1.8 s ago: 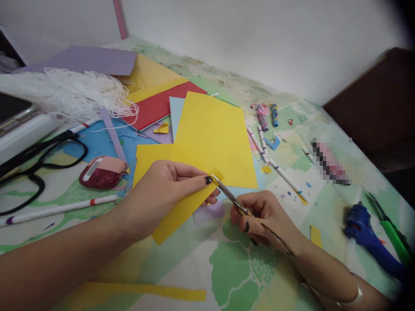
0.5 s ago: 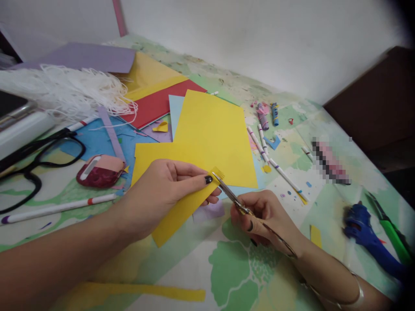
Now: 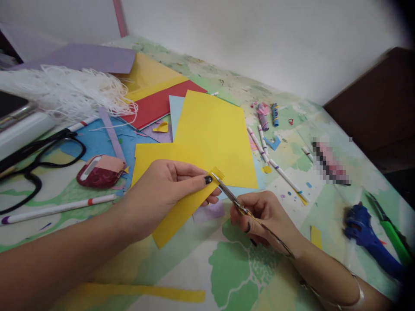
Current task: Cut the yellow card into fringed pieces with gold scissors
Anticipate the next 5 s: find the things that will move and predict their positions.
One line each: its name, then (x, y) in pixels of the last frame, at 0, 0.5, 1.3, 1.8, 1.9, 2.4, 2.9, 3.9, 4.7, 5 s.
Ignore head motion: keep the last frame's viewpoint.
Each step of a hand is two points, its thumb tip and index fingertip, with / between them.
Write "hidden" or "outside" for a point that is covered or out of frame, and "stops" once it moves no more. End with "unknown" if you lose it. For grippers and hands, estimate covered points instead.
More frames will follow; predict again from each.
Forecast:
right hand: (233, 223)/(236, 228) (229, 224)/(237, 230) (241, 221)/(234, 228) (237, 222)/(235, 228) (235, 223)/(235, 228) (229, 224)/(235, 230) (225, 227)/(234, 230) (227, 222)/(235, 228) (229, 222)/(235, 227) (232, 220)/(238, 225)

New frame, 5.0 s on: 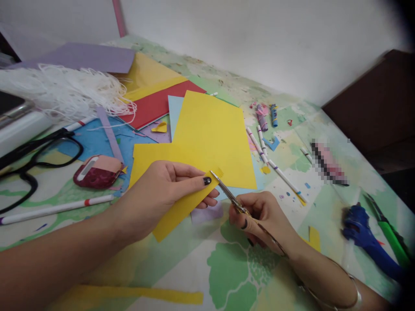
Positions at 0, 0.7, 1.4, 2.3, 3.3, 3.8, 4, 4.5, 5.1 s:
yellow card strip with fringed end: (185, 207) (185, 208) (185, 209) (185, 209) (195, 209) stops
left hand: (212, 179)/(217, 187) (214, 179)/(218, 186) (214, 180)/(219, 186) (213, 182)/(220, 188) (216, 190)/(220, 187) stops
right hand: (230, 221)/(236, 226) (237, 221)/(237, 227) (234, 220)/(236, 227) (234, 228)/(239, 228) (219, 245)/(243, 231) (219, 241)/(240, 230) stops

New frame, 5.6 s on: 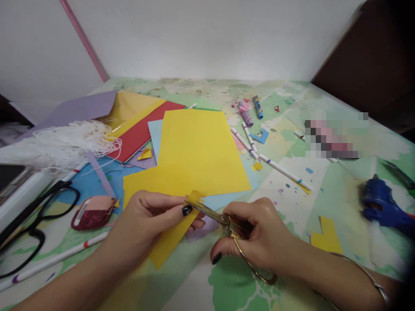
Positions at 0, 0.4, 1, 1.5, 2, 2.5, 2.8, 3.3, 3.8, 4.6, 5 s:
left hand: (195, 208)/(201, 212) (194, 208)/(200, 214) (194, 209)/(202, 203) (194, 209)/(203, 205) (194, 208)/(203, 204) (194, 208)/(204, 206) (194, 208)/(201, 215) (194, 207)/(200, 210) (194, 207)/(200, 210) (194, 208)/(203, 205) (193, 209)/(202, 205)

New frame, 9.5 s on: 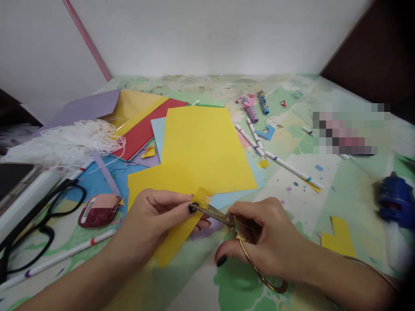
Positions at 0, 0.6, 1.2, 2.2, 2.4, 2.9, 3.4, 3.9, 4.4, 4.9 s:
left hand: (198, 207)/(204, 214) (198, 207)/(204, 211) (199, 206)/(205, 209) (200, 205)/(204, 211) (200, 206)/(204, 213) (199, 204)/(205, 210) (200, 204)/(204, 207) (199, 205)/(204, 208) (201, 207)/(206, 203) (199, 202)/(205, 205)

